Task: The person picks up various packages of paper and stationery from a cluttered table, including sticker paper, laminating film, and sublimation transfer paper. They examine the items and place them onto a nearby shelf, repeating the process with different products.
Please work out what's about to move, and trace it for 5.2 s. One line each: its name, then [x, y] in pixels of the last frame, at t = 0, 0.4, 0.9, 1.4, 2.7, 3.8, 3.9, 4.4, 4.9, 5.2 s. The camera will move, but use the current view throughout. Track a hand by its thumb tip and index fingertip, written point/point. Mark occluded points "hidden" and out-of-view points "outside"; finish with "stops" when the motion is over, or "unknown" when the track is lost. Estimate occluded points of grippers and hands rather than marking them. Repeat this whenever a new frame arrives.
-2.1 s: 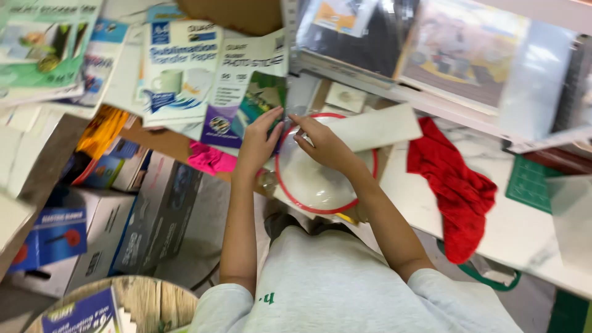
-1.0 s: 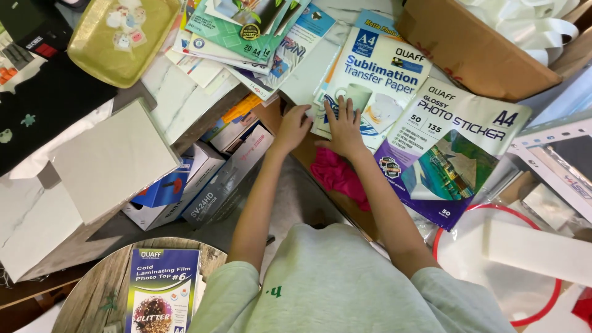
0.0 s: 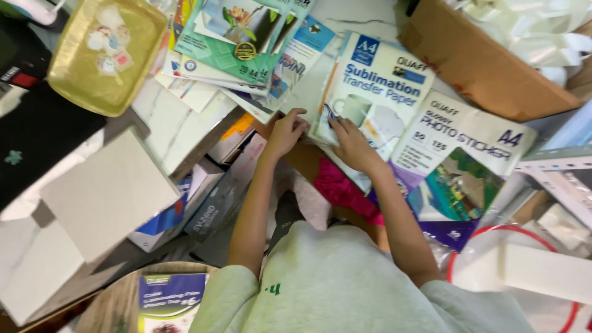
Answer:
white sublimation transfer paper pack: [373, 102] [349, 91] stops
mint green vinyl inkjet sticker packs: [240, 32] [256, 18] [261, 19] [310, 46] [381, 45] [461, 125] [491, 156] outside outside outside
rainbow vinyl sticker pack: hidden hidden outside [233, 19] [302, 43] stops
left hand: [305, 125]/[305, 113] [259, 78]/[259, 54] [255, 83]/[257, 69] [222, 50]/[196, 25] [330, 55]/[329, 42] [394, 138]/[394, 117] [415, 158]/[419, 134] [534, 276]/[555, 259] outside outside
right hand: [335, 147]/[332, 119] [295, 62]/[295, 58] [297, 48]/[302, 48] [339, 71]/[350, 50] [400, 98]/[424, 83] [467, 199]/[489, 192] [489, 226]/[516, 221] outside outside outside

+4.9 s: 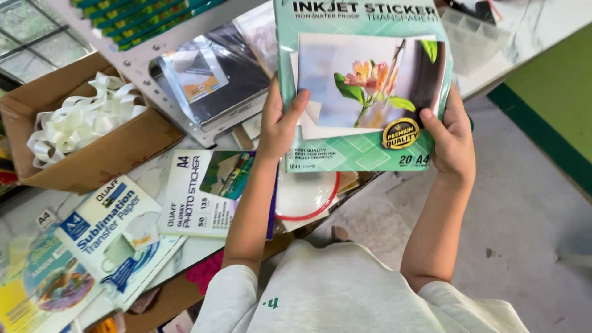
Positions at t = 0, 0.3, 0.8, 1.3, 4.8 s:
mint green vinyl inkjet sticker packs: [363, 69] [378, 1] outside outside hidden
left hand: [304, 93]/[297, 62] [316, 24]/outside [291, 32]/[281, 19] [295, 18]/outside outside
right hand: [422, 112]/[435, 74] [444, 24]/outside [414, 14]/outside outside outside

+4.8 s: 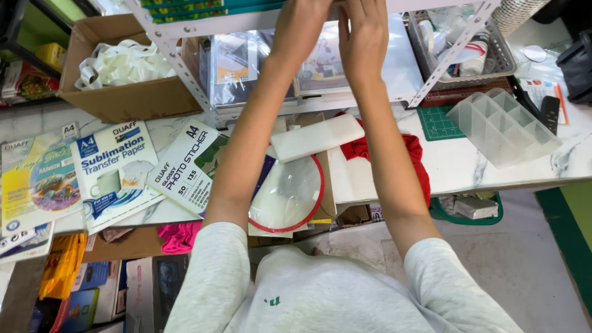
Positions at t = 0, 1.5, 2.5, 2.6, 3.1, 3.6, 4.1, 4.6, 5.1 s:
white sublimation transfer paper pack: [117, 174] [55, 174] [93, 164] stops
rainbow vinyl sticker pack: [39, 180] [39, 180] [51, 162] [52, 164] [62, 135] [65, 141] [65, 155] [63, 158] [62, 160]
blue glitter cold laminating film pack: hidden outside outside outside outside outside outside outside [93, 158]
left hand: [325, 5]/outside [55, 253]/[51, 246] [25, 219]/[26, 220] [13, 221]/[16, 219] outside outside outside outside [64, 199]/[72, 195]
right hand: [344, 12]/outside [90, 218]/[66, 208] [27, 219]/outside [26, 212]/outside [25, 174]/[35, 175] [8, 184]/[10, 175] [18, 213]/outside [12, 194]/[14, 178] [115, 177]/[116, 166]

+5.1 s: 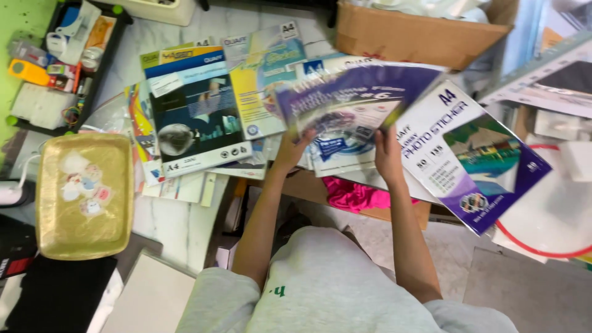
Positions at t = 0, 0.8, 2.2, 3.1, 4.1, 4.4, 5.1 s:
blue glitter cold laminating film pack: [356, 100] outside outside outside outside outside hidden
left hand: [313, 133]/[313, 130] [526, 207]/[523, 200] unknown
right hand: [378, 131]/[384, 119] outside outside outside outside outside outside

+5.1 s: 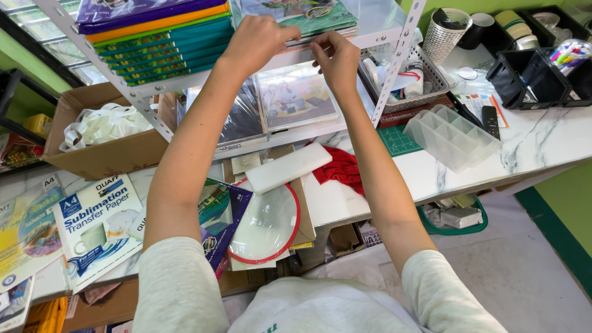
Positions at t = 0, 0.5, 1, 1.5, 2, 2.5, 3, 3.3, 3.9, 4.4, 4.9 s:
mint green vinyl inkjet sticker packs: [301, 11] [295, 7] [298, 22] [252, 41] hidden hidden hidden hidden hidden hidden hidden
left hand: [286, 44]/[295, 29] [288, 46]/[285, 32] [278, 51]/[279, 40] [206, 163]/[202, 143] [63, 317]/[47, 300] outside outside outside outside outside outside
right hand: [312, 43]/[315, 43] [307, 52]/[305, 42] [305, 57]/[303, 46] [210, 163]/[206, 154] [55, 320]/[44, 315] outside outside outside outside outside outside

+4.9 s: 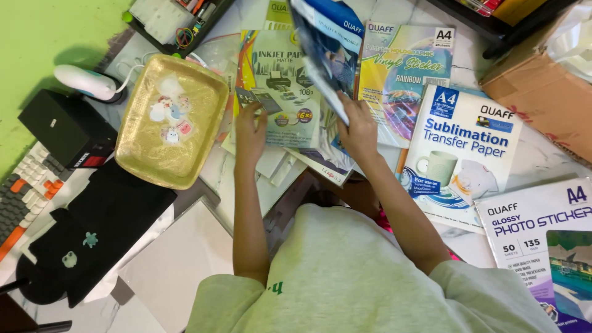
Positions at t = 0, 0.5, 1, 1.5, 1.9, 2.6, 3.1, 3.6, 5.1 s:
dark blue and black Quaff A4 pack: [328, 51] [418, 49] [387, 57] [333, 68] [405, 57] [425, 58] [336, 75] [326, 41] [326, 41]
orange Yasen laminating film pack: [357, 69] [380, 54] [367, 53] [372, 64] hidden hidden [373, 80] stops
yellow matte inkjet paper pack: [279, 88] [279, 88] [314, 87] [340, 73] [365, 60] [368, 55] hidden hidden hidden
blue T-shirt inkjet transfer paper pack: [331, 153] [331, 153] [331, 153] [331, 153] [331, 153] [337, 133] [272, 174] [277, 125] [300, 103]
left hand: [267, 114]/[264, 105] [249, 121]/[229, 108] [292, 120]/[281, 105] [314, 97]/[316, 84] [274, 103]/[259, 90] [307, 120]/[307, 116] [220, 164]/[217, 159] [206, 105]/[212, 94] [269, 103]/[260, 75]
right hand: [340, 119]/[339, 95] [370, 99]/[373, 98] [367, 110]/[372, 103] [343, 134]/[348, 104] [378, 101]/[385, 94] [382, 100]/[391, 91] [328, 128]/[331, 101] [352, 109]/[338, 101] [361, 152]/[360, 133]

